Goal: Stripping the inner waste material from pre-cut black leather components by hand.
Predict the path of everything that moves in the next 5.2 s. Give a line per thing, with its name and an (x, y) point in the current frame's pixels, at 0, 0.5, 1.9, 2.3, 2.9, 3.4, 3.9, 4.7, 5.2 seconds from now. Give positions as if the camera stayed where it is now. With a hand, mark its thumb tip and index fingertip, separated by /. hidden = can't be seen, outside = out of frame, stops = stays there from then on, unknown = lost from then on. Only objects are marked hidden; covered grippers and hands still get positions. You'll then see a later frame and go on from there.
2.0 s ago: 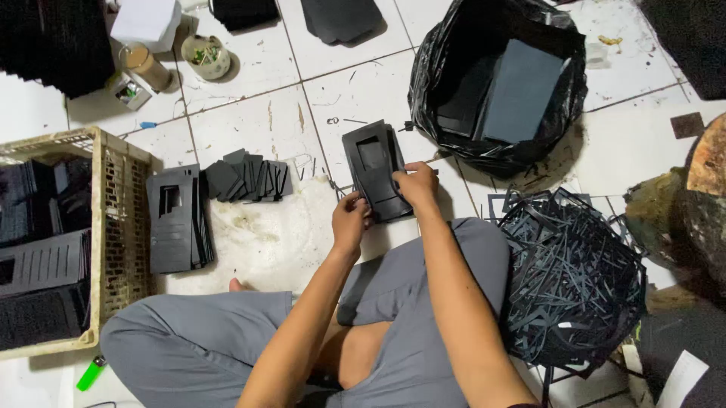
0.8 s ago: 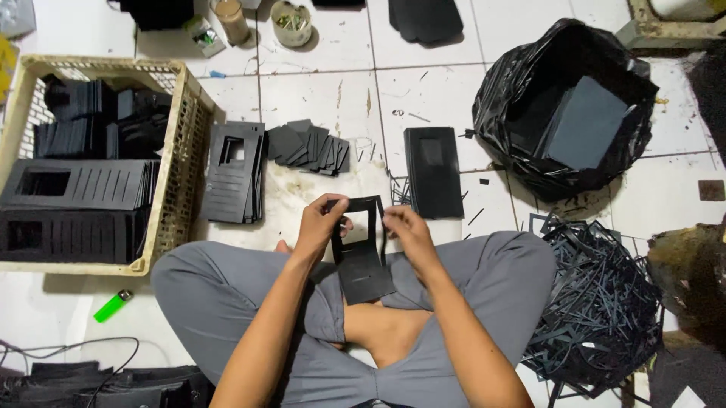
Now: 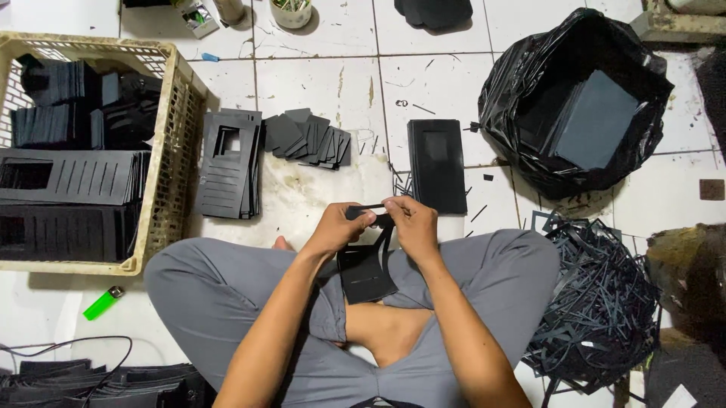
black slotted leather panel with window: (366, 254) (367, 256) (378, 197) (340, 192) (302, 183) (338, 188) (361, 201) (370, 196) (368, 191)
thin black leather border offcut: hidden (384, 197) (404, 256) (389, 222) (387, 243) (384, 248) (374, 228) stops
left hand: (373, 216)/(371, 222) (364, 204)/(372, 213) (378, 206)/(377, 213) (338, 194)/(341, 206) (292, 183)/(295, 181) (325, 188)/(328, 176) (348, 196)/(354, 196) (358, 200)/(360, 199) (343, 193)/(355, 191)
right hand: (388, 205)/(383, 204) (397, 202)/(393, 199) (432, 187)/(420, 166) (372, 238)/(374, 243) (380, 254)/(378, 241) (386, 205)/(386, 200) (377, 205)/(374, 203) (381, 202)/(377, 201) (384, 194)/(381, 198)

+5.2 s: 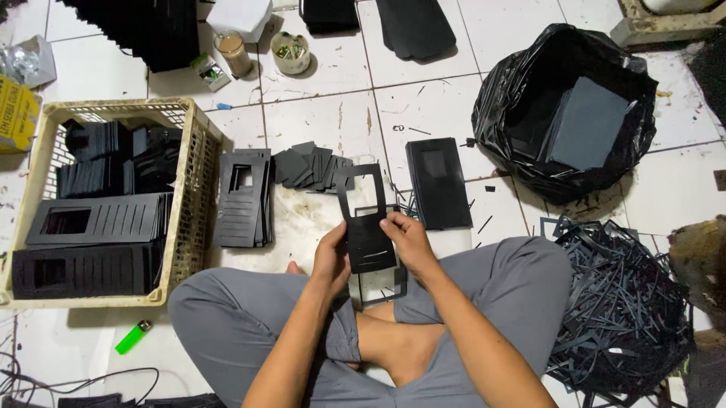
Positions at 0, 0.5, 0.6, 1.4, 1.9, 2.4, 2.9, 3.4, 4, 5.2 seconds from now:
black slotted leather panel with window: (366, 221) (360, 231) (358, 230) (356, 235) (357, 236) (353, 232) (355, 226) (359, 230) (360, 231) (350, 220)
left hand: (344, 224)/(355, 222) (369, 231)/(365, 230) (367, 233)/(365, 233) (365, 231)/(363, 234) (364, 235)/(364, 237) (349, 224)/(352, 226) (367, 232)/(361, 230) (365, 234)/(365, 236) (366, 238)/(366, 242) (357, 231)/(355, 227)
right hand: (381, 222)/(379, 227) (371, 237)/(370, 238) (373, 237)/(373, 241) (371, 237)/(371, 235) (373, 237)/(374, 240) (373, 238)/(372, 238) (370, 233)/(372, 230) (374, 234)/(374, 233) (376, 241)/(375, 240) (374, 235)/(374, 233)

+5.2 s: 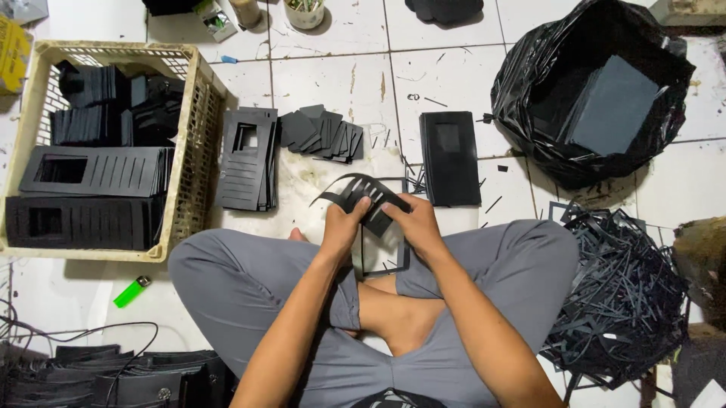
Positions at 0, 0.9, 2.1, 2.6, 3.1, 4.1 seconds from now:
black slotted leather panel with window: (361, 190) (358, 189) (355, 192) (355, 192) (359, 184) (366, 205)
left hand: (368, 201)/(365, 198) (378, 206)/(372, 219) (377, 208)/(367, 196) (378, 211)/(371, 201) (358, 192)/(349, 190) (355, 192)/(359, 215)
right hand: (384, 207)/(385, 204) (385, 208)/(384, 211) (386, 211)/(384, 209) (384, 210)/(384, 211) (393, 201)/(392, 189) (374, 202)/(375, 202)

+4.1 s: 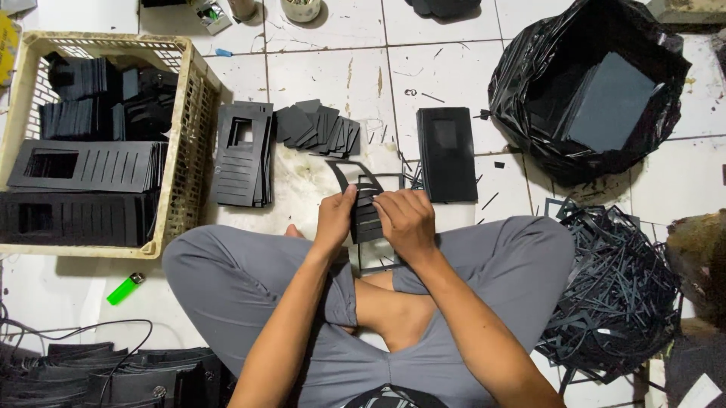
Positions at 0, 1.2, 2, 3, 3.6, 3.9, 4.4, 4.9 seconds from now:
black slotted leather panel with window: (364, 202) (363, 200) (370, 195) (372, 188) stops
left hand: (352, 188)/(356, 212) (357, 190)/(361, 199) (376, 208)/(374, 195) (361, 192)/(365, 179) (364, 199)/(367, 201) (362, 193)/(371, 195) (363, 200)/(372, 200) (351, 192)/(364, 196)
right hand: (373, 199)/(374, 199) (378, 205)/(376, 202) (387, 202)/(386, 198) (404, 193)/(397, 190) (393, 196)/(388, 193) (391, 196)/(392, 182) (377, 199)/(375, 197) (420, 186)/(417, 183)

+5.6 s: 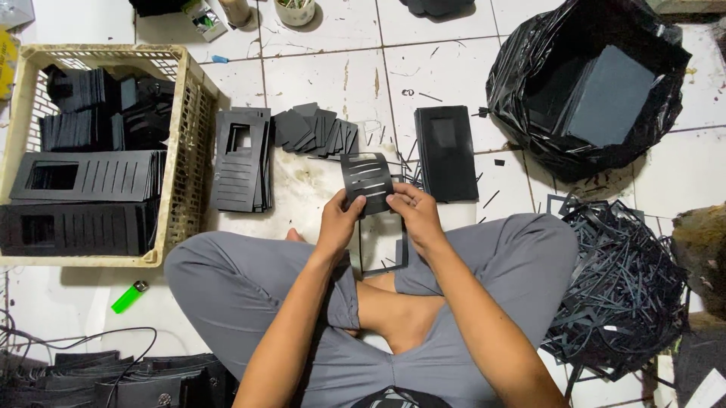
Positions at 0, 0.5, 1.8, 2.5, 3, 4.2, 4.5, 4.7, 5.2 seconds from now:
black slotted leather panel with window: (366, 180) (368, 177) (379, 198) (241, 156) stops
black slotted leather panel with window: (447, 153) (447, 153) (447, 153) (447, 153) (447, 153) (448, 158) (447, 153) (436, 166) (360, 204)
left hand: (361, 197)/(362, 190) (355, 190)/(357, 189) (363, 206)/(366, 200) (222, 177)/(214, 173) (275, 186)/(267, 180) (359, 200)/(363, 194) (364, 200)/(369, 196) (368, 195)/(376, 200) (342, 185)/(355, 177)
right hand: (388, 199)/(387, 187) (381, 194)/(390, 172) (398, 184)/(393, 187) (401, 192)/(399, 183) (395, 213)/(405, 213) (467, 186)/(478, 172) (463, 175)/(464, 168) (451, 182)/(450, 175) (391, 229)/(384, 215)

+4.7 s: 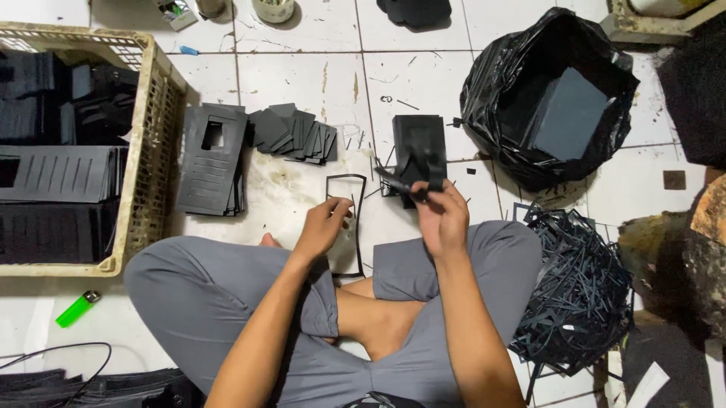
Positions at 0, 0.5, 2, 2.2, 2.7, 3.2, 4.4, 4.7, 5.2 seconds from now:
black slotted leather panel with window: (417, 176) (340, 211) (352, 244) (352, 237) (386, 220) (287, 171) (360, 211) (355, 210) (351, 211)
thin black leather border offcut: hidden hidden hidden (331, 196) (355, 269) (359, 242) (358, 262) stops
left hand: (347, 202)/(354, 206) (320, 192)/(334, 183) (348, 200)/(357, 205) (326, 187)/(313, 187) (371, 233)/(363, 234) (278, 175)/(267, 166) (339, 197)/(342, 194) (346, 201)/(349, 198) (338, 201)/(341, 198)
right hand: (431, 192)/(430, 185) (372, 239)/(364, 223) (372, 213)/(365, 206) (385, 207)/(379, 205) (411, 182)/(399, 176) (360, 236)/(356, 225) (369, 199)/(365, 192) (358, 210)/(362, 194) (378, 198)/(369, 198)

